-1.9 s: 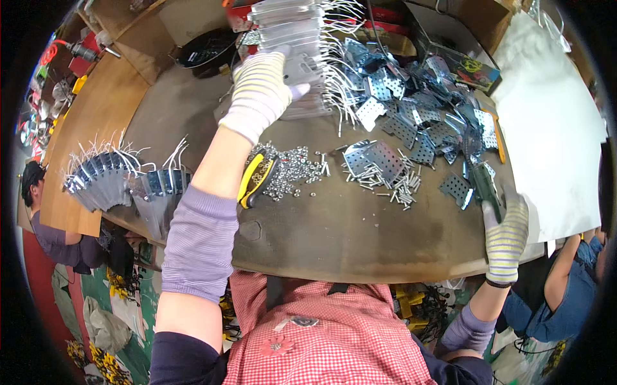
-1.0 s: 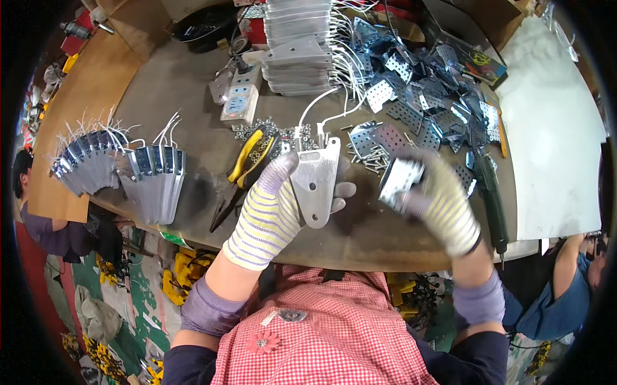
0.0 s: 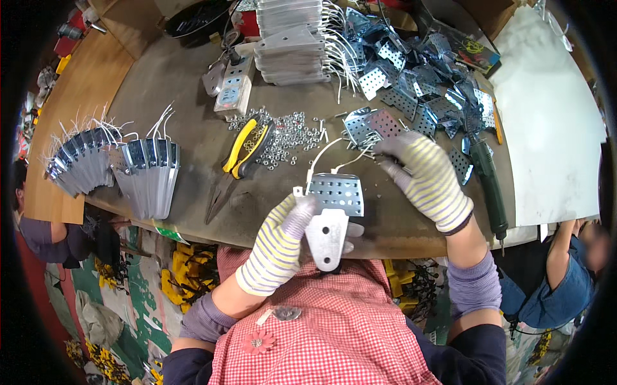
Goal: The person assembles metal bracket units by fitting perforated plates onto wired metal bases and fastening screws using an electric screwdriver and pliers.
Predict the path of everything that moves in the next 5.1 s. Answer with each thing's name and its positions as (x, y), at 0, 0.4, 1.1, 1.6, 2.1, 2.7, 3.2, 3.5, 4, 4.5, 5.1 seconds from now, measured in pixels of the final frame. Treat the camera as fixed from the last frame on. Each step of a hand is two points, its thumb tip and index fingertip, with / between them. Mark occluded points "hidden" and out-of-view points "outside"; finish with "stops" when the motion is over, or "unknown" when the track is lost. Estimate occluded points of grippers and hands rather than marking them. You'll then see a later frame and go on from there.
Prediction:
triangular metal base with white wires: (326, 227) (314, 219) (317, 220) (318, 220) (317, 219) (318, 217) (336, 234) (329, 244) (335, 216) stops
perforated blue metal plate: (335, 194) (313, 184) (316, 182) (318, 181) (319, 179) (318, 175) (341, 191) (335, 179) (337, 180) (338, 182) (332, 178)
bunch of perforated blue metal plates: (405, 96) (405, 96) (405, 96) (405, 96) (405, 96) (405, 96) (405, 96) (405, 96) (414, 103) (327, 103) (322, 102)
small silver screw: hidden hidden (370, 190) (353, 197) (345, 196) (345, 192) hidden hidden hidden hidden hidden
left hand: (315, 196)/(338, 193) (302, 191)/(325, 187) (308, 194)/(329, 191) (311, 193)/(325, 192) (309, 190)/(324, 193) (307, 188)/(334, 189) (327, 209)/(342, 202) (317, 213)/(333, 202) (319, 204)/(347, 195) (321, 207)/(347, 196) (317, 201)/(342, 191)
right hand: (391, 160)/(389, 146) (381, 147)/(375, 138) (376, 193)/(380, 165) (364, 202)/(362, 188) (355, 197)/(353, 189) (371, 192)/(366, 165) (340, 203)/(327, 174) (329, 222)/(312, 191) (441, 107)/(463, 108) (341, 73)/(351, 66) (418, 84)/(423, 80)

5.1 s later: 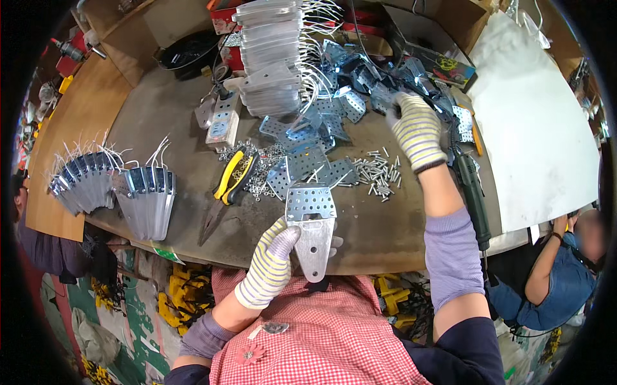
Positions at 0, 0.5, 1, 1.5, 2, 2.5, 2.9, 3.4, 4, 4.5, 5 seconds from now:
dark green electric screwdriver: (473, 200) (473, 200) (473, 200) (473, 200) (473, 200) (473, 200) (473, 190) (425, 212) (399, 218) stops
triangular metal base with white wires: (312, 236) (321, 218) (359, 221) (320, 257) (309, 259) (310, 240) (305, 253) stops
perforated blue metal plate: (310, 203) (312, 180) (352, 184) (339, 197) (325, 209) (310, 223) stops
perforated blue metal plate: (280, 178) (280, 178) (285, 197) (304, 226) (297, 228) stops
left hand: (296, 224)/(321, 214) (316, 223)/(332, 203) (277, 225)/(285, 209) (293, 237)/(284, 219) (279, 221)/(280, 206) (314, 249)/(286, 195) (312, 247)/(293, 206) (310, 250)/(291, 207) (312, 250)/(292, 205) (248, 205)/(249, 194) (288, 245)/(285, 236)
right hand: (393, 108)/(397, 103) (325, 243)/(317, 192) (365, 232)/(361, 183) (327, 267)/(309, 212) (320, 279)/(302, 219) (307, 282)/(314, 219) (465, 194)/(486, 174) (466, 194)/(436, 177) (437, 200)/(425, 191) (437, 200)/(421, 180) (435, 199)/(420, 182)

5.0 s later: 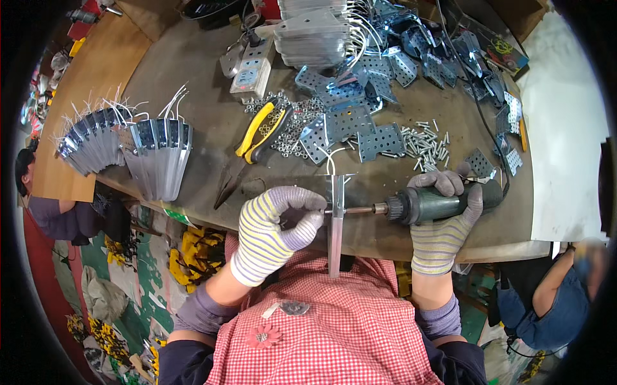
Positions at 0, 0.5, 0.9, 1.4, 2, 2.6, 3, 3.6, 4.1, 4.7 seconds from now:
triangular metal base with white wires: (336, 226) (336, 226) (339, 228) (338, 225) (309, 262) (334, 191) (337, 193) (340, 186) stops
perforated blue metal plate: (341, 194) (341, 194) (343, 196) (342, 191) (342, 208) (342, 225) (344, 224) (350, 217) stops
perforated blue metal plate: (333, 193) (333, 193) (335, 193) (333, 188) (285, 257) (332, 226) (335, 225) (339, 219) stops
left hand: (317, 217)/(316, 205) (323, 214)/(320, 204) (334, 207)/(327, 203) (333, 202)/(328, 201) (281, 241)/(273, 202) (320, 249)/(330, 194) (357, 251)/(351, 173) (328, 213)/(318, 165) (292, 202)/(299, 171) (304, 191)/(306, 182)
right hand: (484, 190)/(470, 168) (484, 189)/(472, 178) (484, 189)/(471, 179) (483, 191)/(468, 170) (493, 202)/(475, 172) (486, 192)/(475, 178) (484, 192)/(473, 180) (486, 189)/(475, 166) stops

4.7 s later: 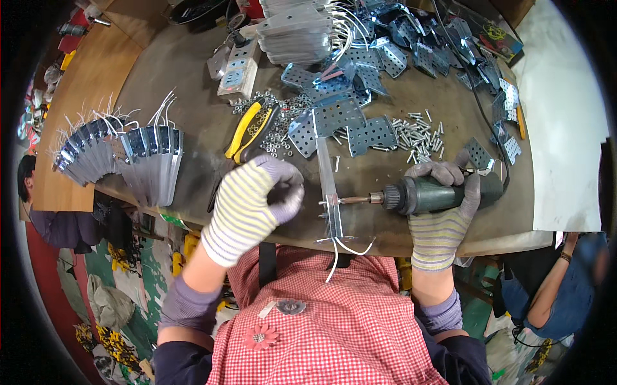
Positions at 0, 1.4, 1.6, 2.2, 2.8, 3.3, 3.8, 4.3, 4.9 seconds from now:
dark green electric screwdriver: (438, 193) (436, 193) (434, 190) (466, 183) (510, 156) (499, 164) (506, 185) stops
triangular metal base with white wires: (328, 185) (331, 187) (329, 184) (328, 208) (119, 181) stops
triangular metal base with white wires: (293, 21) (293, 21) (293, 21) (293, 21) (293, 21) (299, 21) (283, 124) (286, 169) (290, 208)
perforated blue metal plate: (327, 218) (330, 225) (329, 222) (326, 242) (108, 167) (105, 162) stops
perforated blue metal plate: hidden hidden hidden hidden hidden hidden hidden (395, 96) (281, 170)
left hand: (294, 190)/(294, 181) (333, 198)/(322, 198) (330, 197)/(323, 193) (321, 214)/(318, 190) (143, 168)/(96, 175) (293, 32)/(285, 5) (287, 145)/(294, 104) (272, 157)/(304, 126) (261, 176)/(309, 167)
right hand: (484, 180)/(467, 152) (482, 176)/(463, 169) (483, 175)/(465, 165) (511, 180)/(489, 160) (510, 183)/(526, 156) (499, 190)/(516, 165) (422, 116)/(423, 85) (422, 100)/(422, 78) (386, 146)/(381, 128)

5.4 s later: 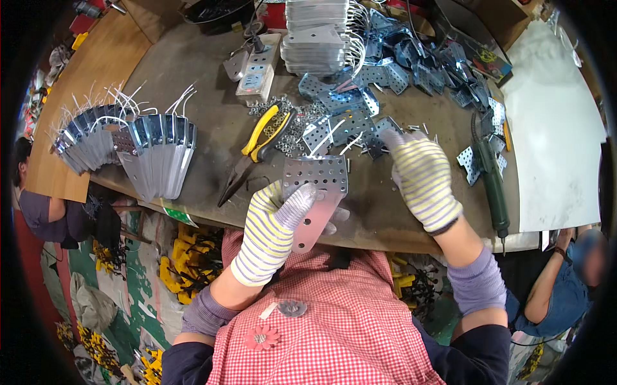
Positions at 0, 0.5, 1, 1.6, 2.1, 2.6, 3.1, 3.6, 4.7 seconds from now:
triangular metal base with white wires: (314, 207) (331, 212) (334, 211) (352, 235) (418, 186) (422, 187) (385, 206) (361, 222) (354, 213)
perforated blue metal plate: (315, 175) (334, 177) (339, 170) (370, 172) (429, 151) (427, 151) (382, 157) hidden (358, 184)
perforated blue metal plate: hidden hidden (352, 126) (352, 126) (355, 121) (358, 117) (369, 186) (359, 182) (351, 185)
left hand: (311, 187)/(327, 181) (331, 190)/(339, 181) (323, 190)/(348, 184) (348, 212)/(361, 204) (364, 150)/(366, 132) (342, 117)/(353, 99) (326, 213)/(341, 197) (340, 173)/(354, 149) (360, 210)/(346, 160)
right hand: (396, 150)/(392, 138) (374, 192)/(376, 183) (392, 189)/(403, 160) (359, 220)/(348, 188) (425, 193)/(436, 153) (429, 189)/(424, 153) (394, 222)/(372, 159) (371, 247)/(351, 178) (498, 188)/(521, 170)

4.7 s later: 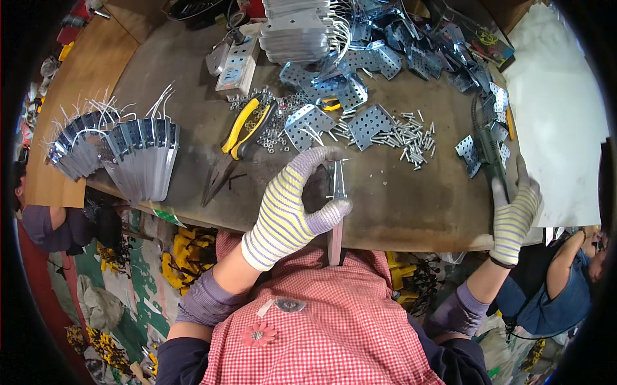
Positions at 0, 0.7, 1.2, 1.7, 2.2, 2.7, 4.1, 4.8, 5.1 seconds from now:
dark green electric screwdriver: (493, 168) (441, 185) (435, 188) (436, 187) (433, 187) (435, 187) (432, 191) (435, 193) (437, 194)
triangular metal base with white wires: (337, 212) (337, 213) (336, 212) (335, 214) (335, 214) (335, 214) (335, 214) (333, 192) (335, 193)
perforated blue metal plate: (342, 180) (342, 180) (343, 181) (339, 182) (339, 182) (339, 182) (339, 182) (339, 221) (342, 222)
perforated blue metal plate: (334, 181) (334, 182) (334, 182) (331, 183) (331, 183) (331, 183) (331, 183) (330, 221) (333, 223)
left hand: (345, 207)/(329, 154) (346, 209)/(326, 153) (347, 211)/(328, 154) (279, 160)/(281, 148) (305, 195)/(304, 182) (318, 202)/(315, 190) (313, 185)/(309, 180) (323, 244)/(322, 189) (340, 243)/(339, 175)
right hand: (500, 180)/(525, 160) (477, 169)/(465, 158) (472, 171)/(463, 163) (473, 173)/(458, 150) (470, 170)/(457, 149) (473, 171)/(460, 161) (474, 176)/(456, 153) unknown

